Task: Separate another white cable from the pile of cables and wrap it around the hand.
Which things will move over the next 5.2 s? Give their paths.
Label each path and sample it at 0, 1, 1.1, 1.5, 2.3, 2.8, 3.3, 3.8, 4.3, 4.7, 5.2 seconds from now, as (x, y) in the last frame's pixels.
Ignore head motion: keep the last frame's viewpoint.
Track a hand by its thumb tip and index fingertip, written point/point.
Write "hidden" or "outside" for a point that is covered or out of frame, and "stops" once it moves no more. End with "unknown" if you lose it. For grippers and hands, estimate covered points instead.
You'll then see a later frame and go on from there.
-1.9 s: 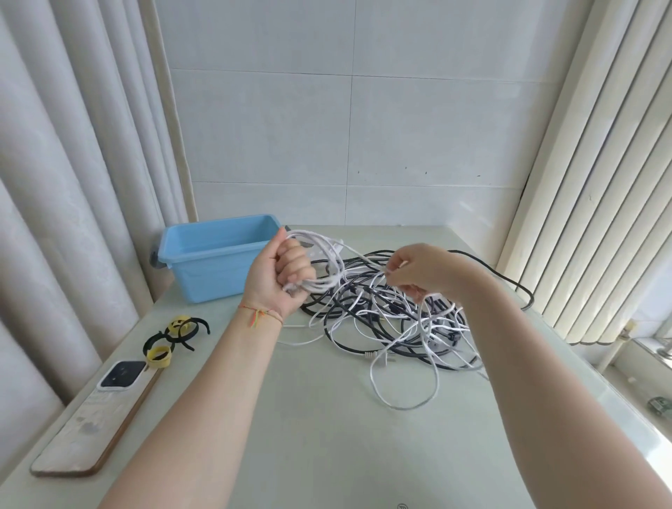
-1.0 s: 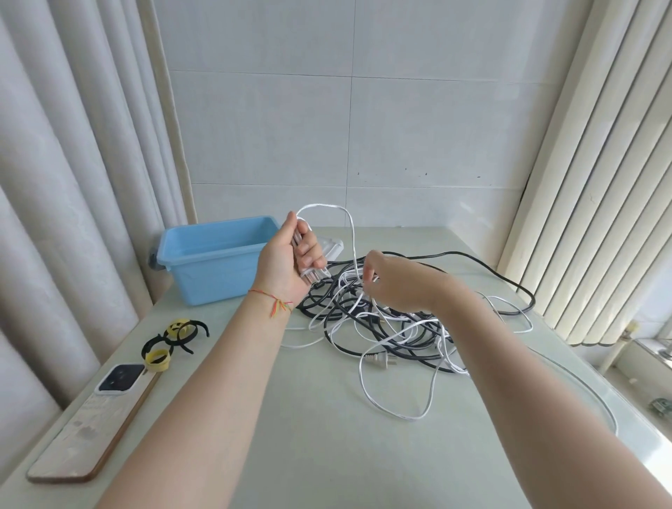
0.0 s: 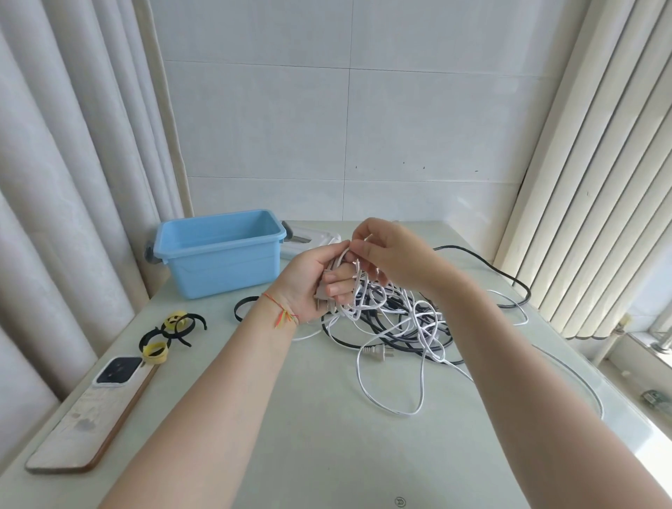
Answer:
white cable: (344, 281) (360, 286) (364, 283) (304, 273) (340, 267) (288, 266) (328, 266) (326, 271) (303, 261) (298, 259) (335, 279)
left hand: (351, 246)/(351, 261) (352, 234)/(348, 258) (344, 233)/(340, 260) (270, 231)/(280, 247) (362, 262)/(354, 280) (299, 264)/(296, 274) (346, 267)/(333, 279) (346, 275)/(322, 291) (270, 228)/(270, 249) (276, 219)/(282, 239) (347, 249)/(348, 270)
right hand: (352, 244)/(355, 251) (352, 231)/(370, 267) (355, 230)/(366, 271) (378, 305)/(381, 308) (361, 305)/(362, 299) (441, 224)/(437, 233) (399, 253)/(410, 218) (381, 249)/(382, 253) (383, 280)/(399, 297) (385, 304)/(385, 316) (361, 258)/(366, 277)

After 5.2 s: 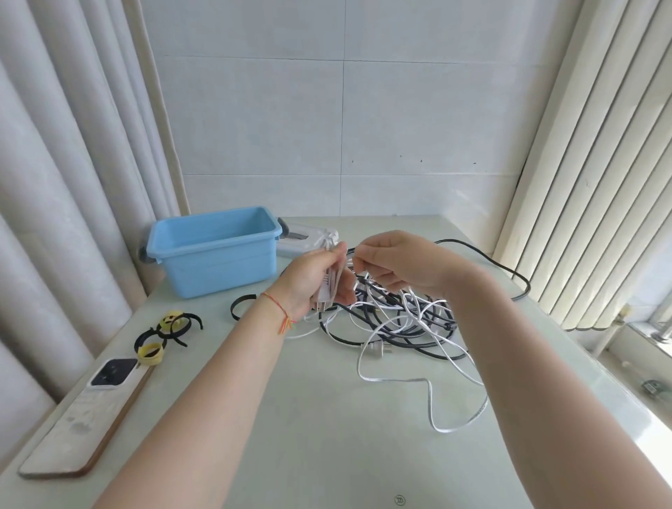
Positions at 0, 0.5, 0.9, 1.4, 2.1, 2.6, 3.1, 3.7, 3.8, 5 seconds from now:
white cable: (331, 276) (342, 286) (320, 260) (313, 254) (360, 299) (298, 257) (329, 266) (348, 282) (351, 286) (304, 303)
left hand: (343, 245)/(343, 267) (358, 255)/(360, 277) (290, 220)/(296, 236) (324, 223)/(329, 245) (371, 279)/(340, 297) (268, 228)/(262, 247) (318, 220)/(318, 246) (373, 276)/(356, 290) (376, 281)/(357, 298) (292, 251)/(295, 266)
right hand: (357, 254)/(362, 274) (362, 243)/(363, 245) (357, 284)/(363, 301) (364, 289)/(364, 302) (363, 261)/(377, 265) (384, 255)/(382, 272) (352, 315)/(362, 336) (370, 300)/(384, 292) (369, 296)/(395, 296) (460, 260)/(453, 254)

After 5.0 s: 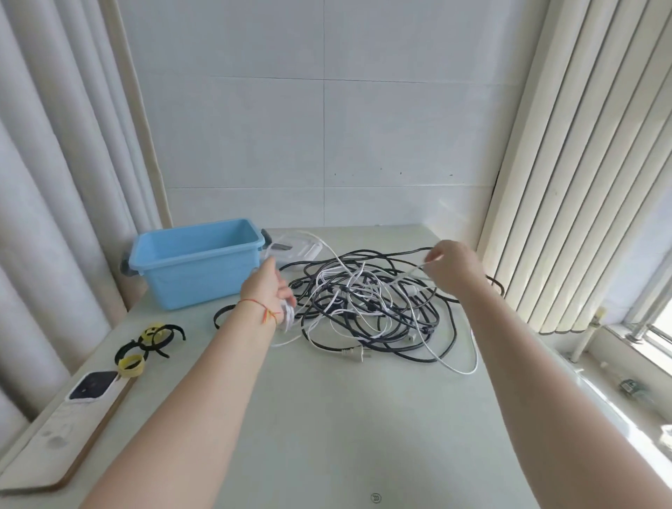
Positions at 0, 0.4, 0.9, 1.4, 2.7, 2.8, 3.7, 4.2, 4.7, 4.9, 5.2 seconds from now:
white cable: (286, 311) (339, 294) (296, 295) (272, 305) (323, 285) (327, 285) (344, 271) (284, 262) (306, 256) (304, 256) (321, 262)
left hand: (274, 261)/(275, 275) (392, 267)/(371, 293) (302, 261)/(305, 275) (274, 285)/(278, 288) (336, 288)/(333, 293) (340, 287)/(330, 294) (323, 230)/(317, 254) (246, 236)/(250, 250) (307, 224)/(308, 246) (316, 227)/(316, 252) (335, 236)/(334, 269)
right hand: (433, 266)/(427, 261) (382, 283)/(377, 273) (391, 273)/(384, 282) (438, 230)/(433, 240) (339, 270)/(345, 269) (346, 272)/(350, 281) (339, 234)/(338, 262) (359, 275)/(358, 273) (324, 269)/(329, 270) (324, 267)/(317, 260) (329, 261)/(342, 259)

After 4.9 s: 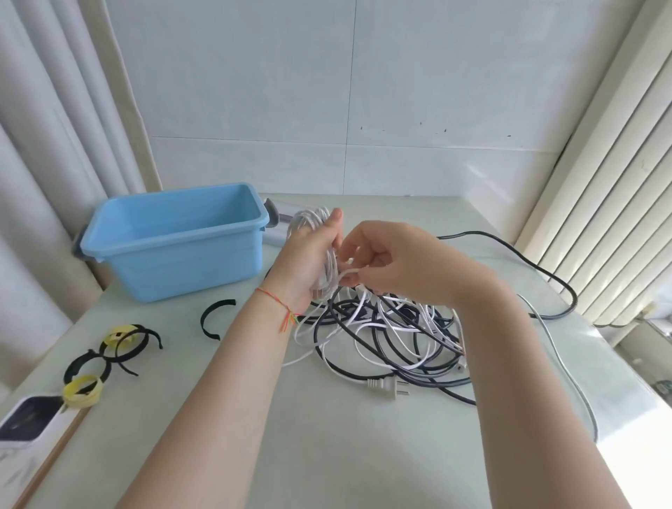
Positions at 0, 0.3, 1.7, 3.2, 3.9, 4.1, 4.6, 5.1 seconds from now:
white cable: (323, 254) (348, 263) (312, 242) (317, 258) (315, 259) (321, 263) (332, 245) (358, 273)
left hand: (343, 209)/(340, 246) (371, 226)/(365, 273) (317, 198)/(327, 226) (339, 243)/(325, 259) (257, 204)/(285, 223) (294, 196)/(304, 224) (367, 231)/(354, 284) (348, 219)/(343, 259)
right hand: (353, 274)/(343, 262) (359, 263)/(379, 261) (354, 269)/(360, 272) (381, 229)/(379, 235) (384, 291)/(383, 301) (362, 300)/(352, 302) (370, 236)/(387, 261) (375, 224)/(373, 245)

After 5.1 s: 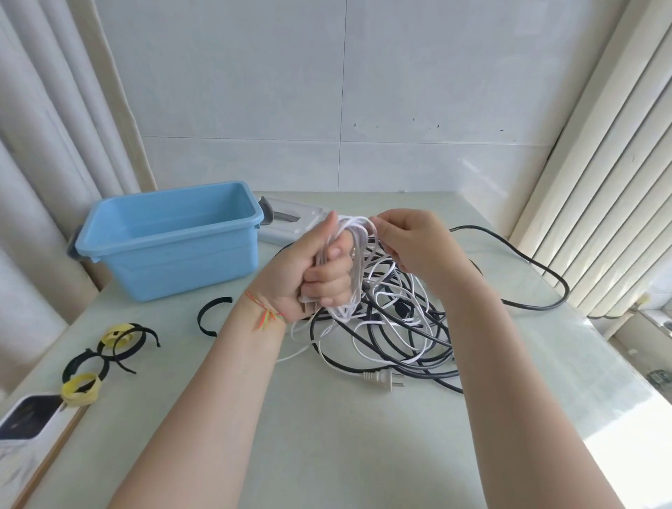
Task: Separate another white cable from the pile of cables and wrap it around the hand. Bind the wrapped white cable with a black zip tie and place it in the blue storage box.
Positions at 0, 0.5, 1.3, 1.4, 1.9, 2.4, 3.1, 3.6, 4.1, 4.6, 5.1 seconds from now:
white cable: (352, 268) (297, 251) (319, 239) (326, 247) (359, 271) (340, 319) (196, 323) (191, 319) (256, 270) (282, 306) (293, 323)
black cable tie: (206, 309) (206, 309) (206, 309) (206, 309) (206, 309) (206, 309) (206, 309) (233, 289) (293, 287) (301, 256) (303, 264)
left hand: (340, 214)/(336, 254) (245, 203)/(260, 228) (355, 225)/(351, 267) (360, 231)/(338, 274) (376, 300)/(334, 305) (347, 295)/(335, 298) (175, 287)/(169, 312) (192, 290)/(179, 305) (254, 229)/(253, 255) (303, 243)/(283, 272) (317, 273)/(315, 279)
right hand: (368, 219)/(366, 239) (385, 259)/(381, 268) (358, 267)/(350, 256) (377, 258)/(359, 238) (352, 268)/(327, 246) (327, 233)/(361, 265) (251, 303)/(235, 310) (244, 297)/(245, 300) (296, 300)/(282, 303) (302, 262)/(297, 255) (304, 257)/(297, 249)

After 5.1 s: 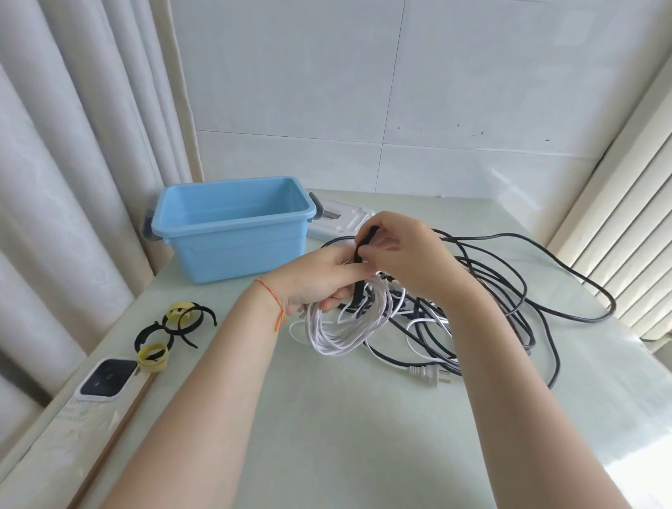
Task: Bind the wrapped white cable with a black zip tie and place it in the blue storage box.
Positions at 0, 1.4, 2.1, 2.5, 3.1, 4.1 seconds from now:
white cable: (349, 313) (351, 297) (360, 292) stops
black cable tie: (361, 257) (357, 241) (364, 239) (372, 233) (371, 228) (377, 261)
left hand: (375, 267)/(372, 272) (369, 242)/(354, 250) (364, 259)/(362, 249) (372, 260)/(361, 250) (369, 256)/(357, 250) (383, 275)/(373, 258)
right hand: (364, 250)/(358, 243) (361, 268)/(362, 261) (369, 258)/(365, 241) (374, 246)/(376, 246) (373, 244)/(375, 245) (384, 265)/(370, 261)

